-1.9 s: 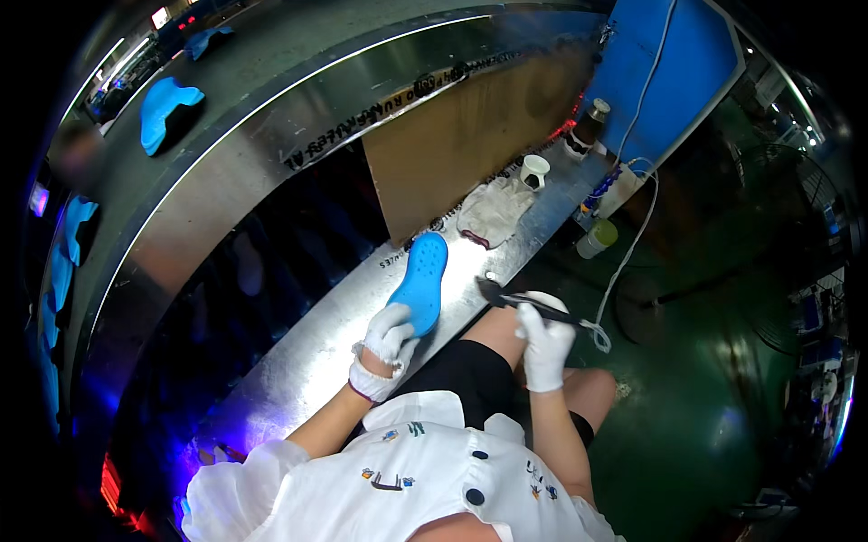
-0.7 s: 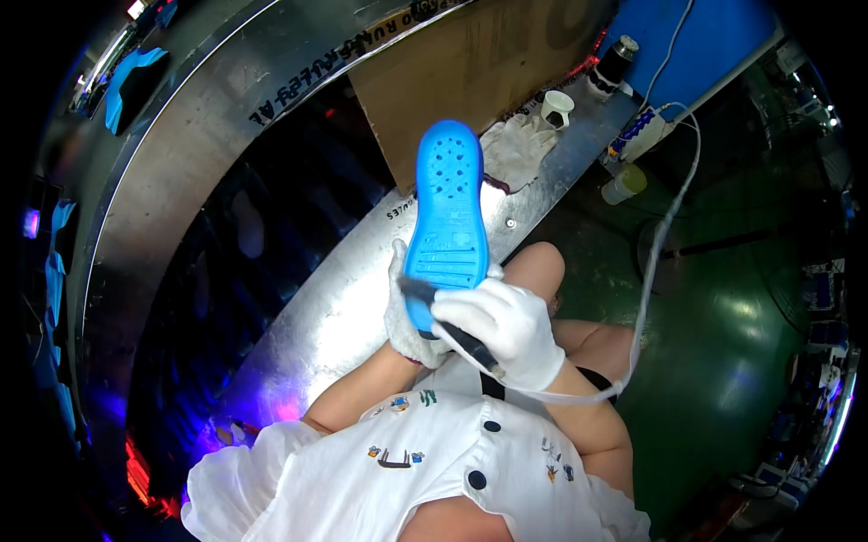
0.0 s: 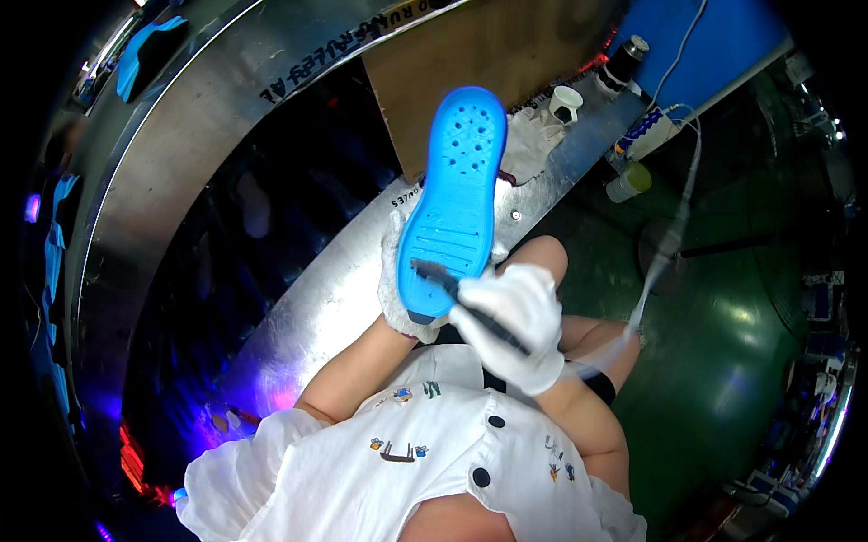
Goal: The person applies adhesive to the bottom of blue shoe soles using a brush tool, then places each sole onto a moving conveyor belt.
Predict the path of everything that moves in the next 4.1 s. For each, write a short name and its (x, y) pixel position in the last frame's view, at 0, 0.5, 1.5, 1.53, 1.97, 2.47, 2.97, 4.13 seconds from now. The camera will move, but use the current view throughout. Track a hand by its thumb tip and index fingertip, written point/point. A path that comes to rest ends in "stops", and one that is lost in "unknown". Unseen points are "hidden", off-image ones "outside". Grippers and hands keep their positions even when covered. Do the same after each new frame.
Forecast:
black adhesive brush with hose: (475, 306) (490, 308) (527, 304) (524, 311) (551, 306) (494, 269) (551, 316) (538, 244)
blue shoe sole: (454, 203) (502, 231) (498, 224) (499, 226) (491, 212) (483, 179) hidden (192, 7)
blue shoe sole: hidden hidden hidden hidden hidden (56, 195) (56, 195) (430, 234)
left hand: (393, 214)/(466, 211) (453, 233)/(493, 201) (462, 179)/(493, 197) (463, 179)/(491, 195) (444, 156)/(473, 184) (428, 176)/(487, 172) unknown
right hand: (454, 315)/(462, 303) (486, 324)/(470, 310) (522, 310)/(509, 288) (524, 315)/(509, 294) (560, 311)/(538, 289) (494, 276)/(492, 260) (530, 326)/(546, 302) (523, 243)/(527, 233)

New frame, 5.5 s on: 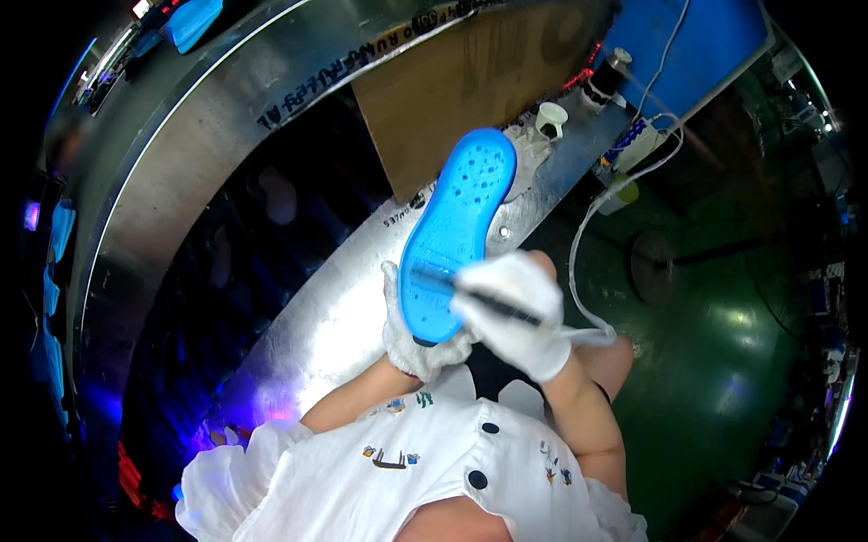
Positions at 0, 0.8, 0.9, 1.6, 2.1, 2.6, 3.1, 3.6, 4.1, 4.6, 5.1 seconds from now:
black adhesive brush with hose: (483, 298) (480, 306) (463, 335) (461, 330) (463, 346) (474, 328) (469, 323) (497, 322) (523, 325) (474, 334) (580, 311)
blue shoe sole: (454, 233) (462, 230) (463, 230) (464, 225) (479, 240) (485, 250) (488, 252) (477, 241) (462, 229) (451, 190) (96, 118)
left hand: (376, 266)/(458, 256) (379, 261)/(459, 254) (380, 260)/(461, 252) (376, 251)/(464, 250) (395, 239)/(464, 249) (440, 228)/(478, 219) (431, 213)/(457, 215) (422, 237)/(443, 215) (391, 196)/(420, 204) (353, 227)/(432, 211) (250, 12)/outside
right hand: (461, 307)/(461, 287) (456, 317)/(461, 300) (452, 331)/(454, 316) (448, 335)/(452, 321) (465, 345)/(457, 333) (469, 334)/(465, 318) (462, 332)/(457, 308) (496, 330)/(486, 311) (528, 320)/(520, 299) (466, 338)/(462, 322) (559, 324)/(570, 295)

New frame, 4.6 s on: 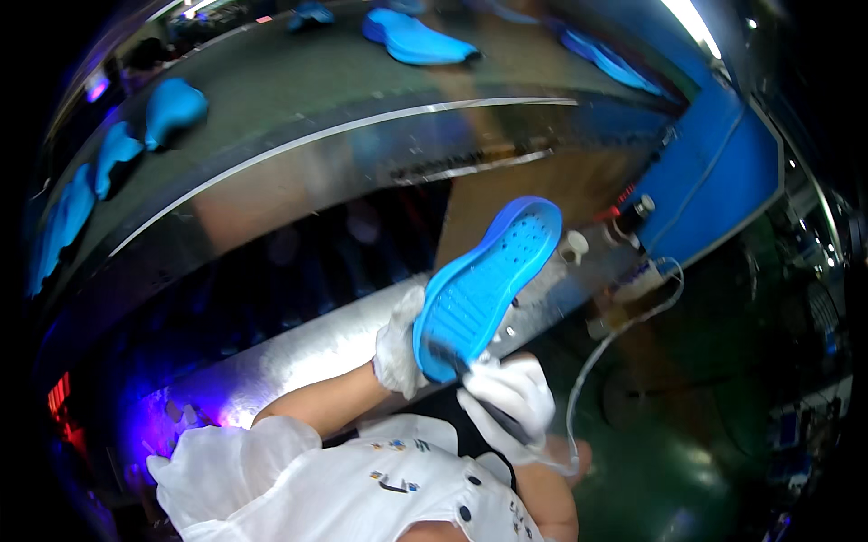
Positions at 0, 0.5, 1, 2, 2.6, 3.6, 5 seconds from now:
black adhesive brush with hose: (481, 393) (563, 392) (542, 389) (516, 361) (525, 355) (506, 350) (453, 405)
blue shoe sole: (418, 39) (418, 39) (365, 36) hidden hidden hidden hidden
blue shoe sole: (486, 285) (301, 67) stops
blue shoe sole: (174, 110) (174, 110) (174, 110) hidden (428, 326) (456, 321) (485, 336)
left hand: (406, 287)/(466, 296) (442, 112)/(491, 114) (432, 60)/(431, 50) (311, 259)/(307, 236) (404, 351)/(391, 319) (410, 320)/(468, 342) (462, 294)/(492, 303)
right hand: (471, 397)/(478, 380) (547, 399)/(558, 380) (527, 395)/(540, 375) (497, 354)/(502, 341) (506, 353)/(511, 350) (477, 354)/(488, 337) (447, 404)/(445, 394)

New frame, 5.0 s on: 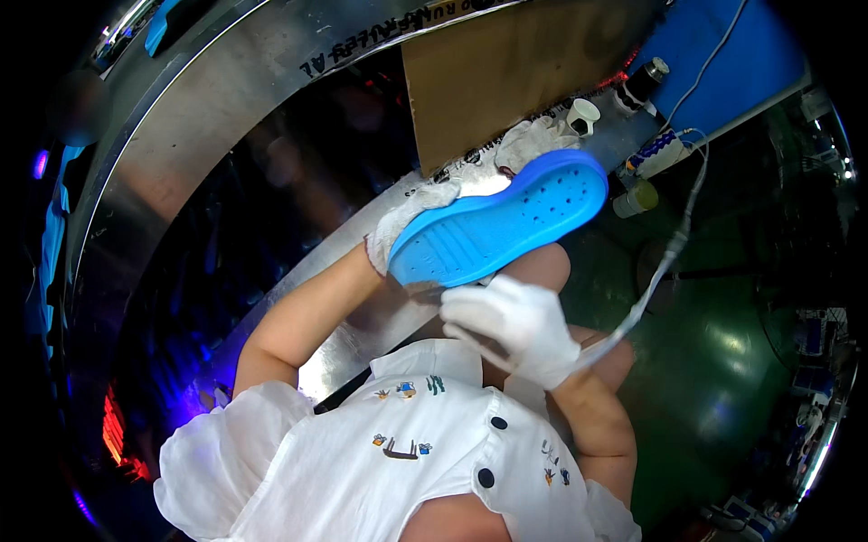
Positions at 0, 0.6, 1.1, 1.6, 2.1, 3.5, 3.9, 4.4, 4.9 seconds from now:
black adhesive brush with hose: (468, 325) (486, 325) (521, 328) (569, 284) (575, 336) (550, 257) (486, 208) (493, 273) (470, 313)
blue shoe sole: (498, 228) (504, 245) (502, 234) (492, 213) (434, 195) outside stops
blue shoe sole: hidden hidden hidden hidden hidden (435, 231) (446, 214) (464, 214) (468, 213)
left hand: (457, 182)/(499, 187) (481, 196)/(497, 201) (490, 187)/(508, 198) (467, 164)/(489, 190) (338, 184)/(458, 188) (407, 276)/(407, 265) (403, 214)/(454, 213) (406, 218)/(469, 212) (469, 234)/(490, 224)
right hand: (461, 324)/(455, 313) (477, 327)/(471, 309) (515, 330)/(503, 307) (562, 293)/(563, 266) (551, 353)/(567, 320) (538, 254)/(543, 245) (463, 206)/(467, 202) (465, 279)/(474, 260) (463, 309)/(460, 298)

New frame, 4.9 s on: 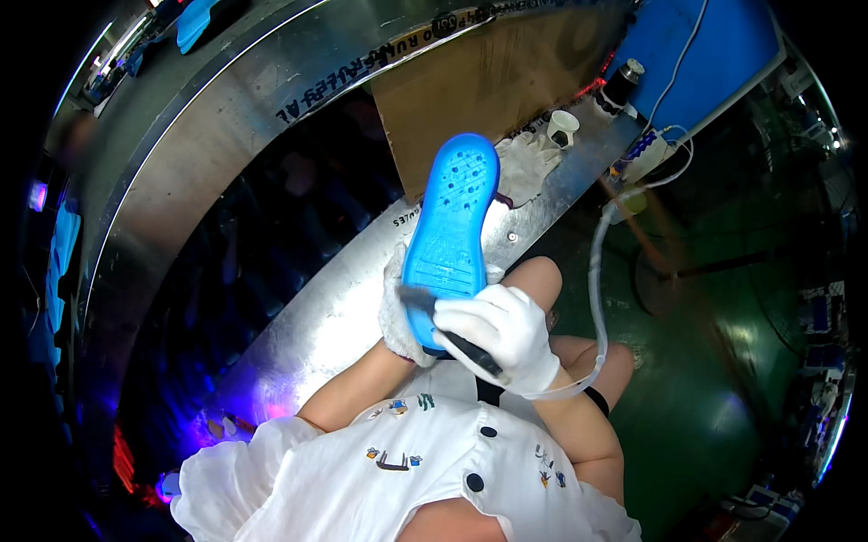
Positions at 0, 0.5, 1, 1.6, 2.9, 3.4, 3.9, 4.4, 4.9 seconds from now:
black adhesive brush with hose: (457, 336) (469, 334) (471, 340) (490, 314) (486, 319) (510, 317) (529, 320) (558, 304) (526, 307)
blue shoe sole: (450, 240) (453, 239) (453, 233) (453, 231) (498, 264) (487, 258) (478, 242) (445, 223) (138, 88)
left hand: (452, 260)/(475, 248) (419, 246)/(476, 246) (408, 238)/(473, 243) (454, 262)/(480, 249) (466, 214)/(492, 230) (466, 205)/(488, 216) (445, 216)/(465, 200) (374, 191)/(406, 215) (167, 164)/(224, 123)
right hand: (450, 332)/(445, 322) (449, 334)/(455, 319) (454, 337)/(461, 328) (463, 324)/(471, 310) (472, 343)/(460, 327) (490, 339)/(484, 320) (511, 344)/(505, 319) (527, 321)/(526, 300) (508, 324)/(519, 299)

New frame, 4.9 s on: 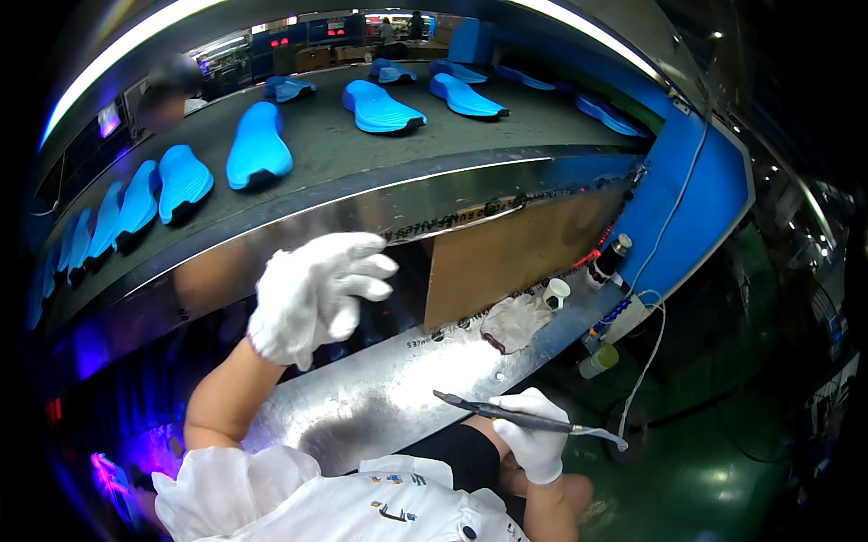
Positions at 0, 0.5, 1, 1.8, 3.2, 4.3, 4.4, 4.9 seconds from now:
black adhesive brush with hose: (506, 413) (510, 409) (528, 397) (470, 402) (461, 434) (464, 439) (474, 432) (469, 440)
blue shoe sole: (182, 182) (203, 190) (434, 376) (459, 364) (469, 361) (476, 364) (478, 366) (492, 396)
left hand: (317, 229)/(357, 226) (191, 245)/(184, 232) (408, 428)/(403, 418) (419, 364)/(463, 369) (418, 350)/(483, 367) (431, 351)/(490, 371) (432, 350)/(488, 368) (464, 354)/(491, 370)
right hand: (491, 424)/(502, 407) (491, 413)/(499, 397) (516, 396)/(525, 388) (462, 397)/(470, 390) (448, 433)/(456, 422) (453, 438)/(460, 426) (458, 432)/(466, 419) (456, 438)/(456, 424)

